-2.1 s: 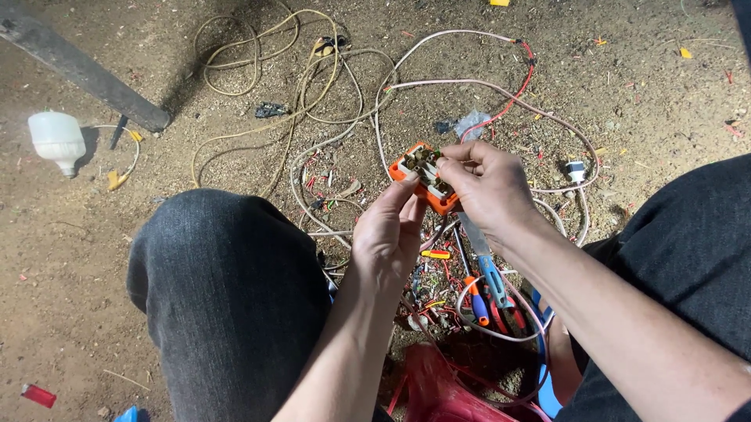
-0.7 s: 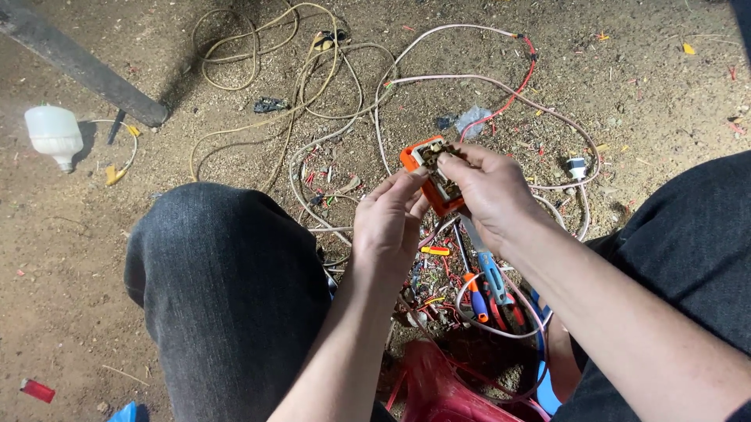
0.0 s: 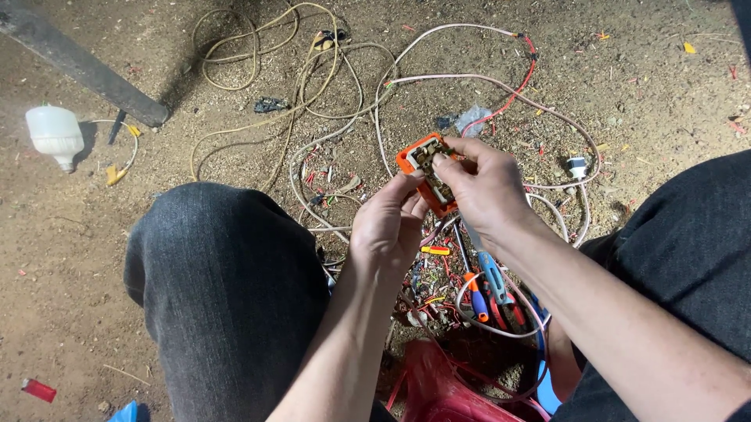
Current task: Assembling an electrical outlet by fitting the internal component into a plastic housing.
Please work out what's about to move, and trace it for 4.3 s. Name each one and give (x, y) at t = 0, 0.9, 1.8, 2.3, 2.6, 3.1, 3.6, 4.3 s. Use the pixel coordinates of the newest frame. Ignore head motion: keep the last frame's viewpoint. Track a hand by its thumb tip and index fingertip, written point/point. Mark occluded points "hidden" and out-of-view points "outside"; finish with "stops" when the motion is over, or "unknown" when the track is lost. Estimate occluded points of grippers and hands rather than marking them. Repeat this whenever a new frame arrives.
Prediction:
orange outlet housing with white socket insert: (432, 173) (430, 177) (444, 185) stops
left hand: (414, 179)/(409, 174) (423, 175)/(412, 174) (438, 180)/(425, 177) (428, 179)/(421, 177) (433, 178)/(424, 177) (433, 174)/(421, 175) (428, 175)/(417, 176) (419, 178)/(417, 179)
right hand: (439, 164)/(444, 146) (429, 162)/(435, 148) (432, 180)/(448, 146) (433, 174)/(443, 145) (435, 178)/(440, 144) (448, 176)/(439, 142) (445, 174)/(435, 145) (451, 168)/(438, 141)

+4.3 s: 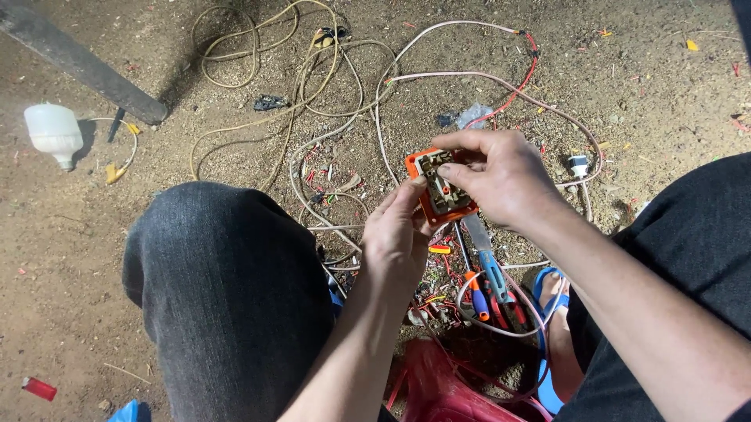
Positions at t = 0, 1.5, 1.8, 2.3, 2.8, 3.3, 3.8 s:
orange outlet housing with white socket insert: (441, 185) (441, 190) (441, 189) (438, 188) (428, 186) (417, 182) (423, 180)
left hand: (419, 178)/(417, 179) (419, 183)/(418, 182) (420, 183)/(419, 184) (411, 180)/(409, 176) (404, 177)/(389, 170) (392, 178)/(381, 169) (400, 172)/(394, 164)
right hand: (451, 169)/(438, 141) (449, 178)/(438, 149) (448, 178)/(437, 150) (451, 174)/(438, 152) (454, 180)/(438, 142) (431, 176)/(438, 164) (423, 166)/(442, 163)

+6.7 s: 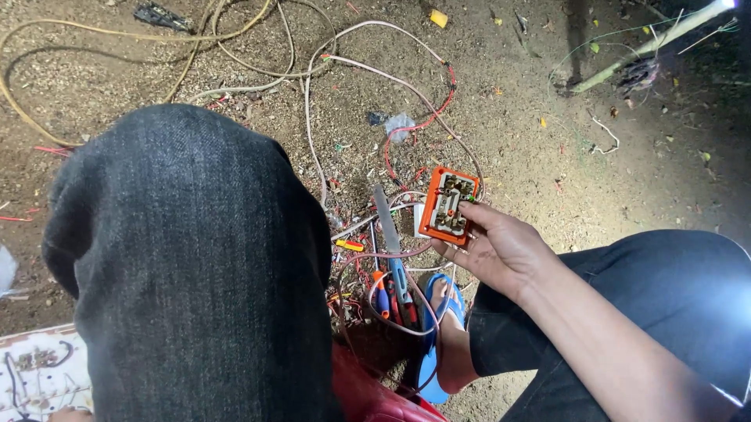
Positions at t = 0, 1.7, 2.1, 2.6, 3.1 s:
orange outlet housing with white socket insert: (449, 205) (452, 206) (464, 213) (474, 211) (482, 211)
right hand: (461, 207)/(465, 205) (463, 208)/(463, 202) (475, 212)/(480, 207) (489, 211)/(476, 206) (500, 210)/(488, 206)

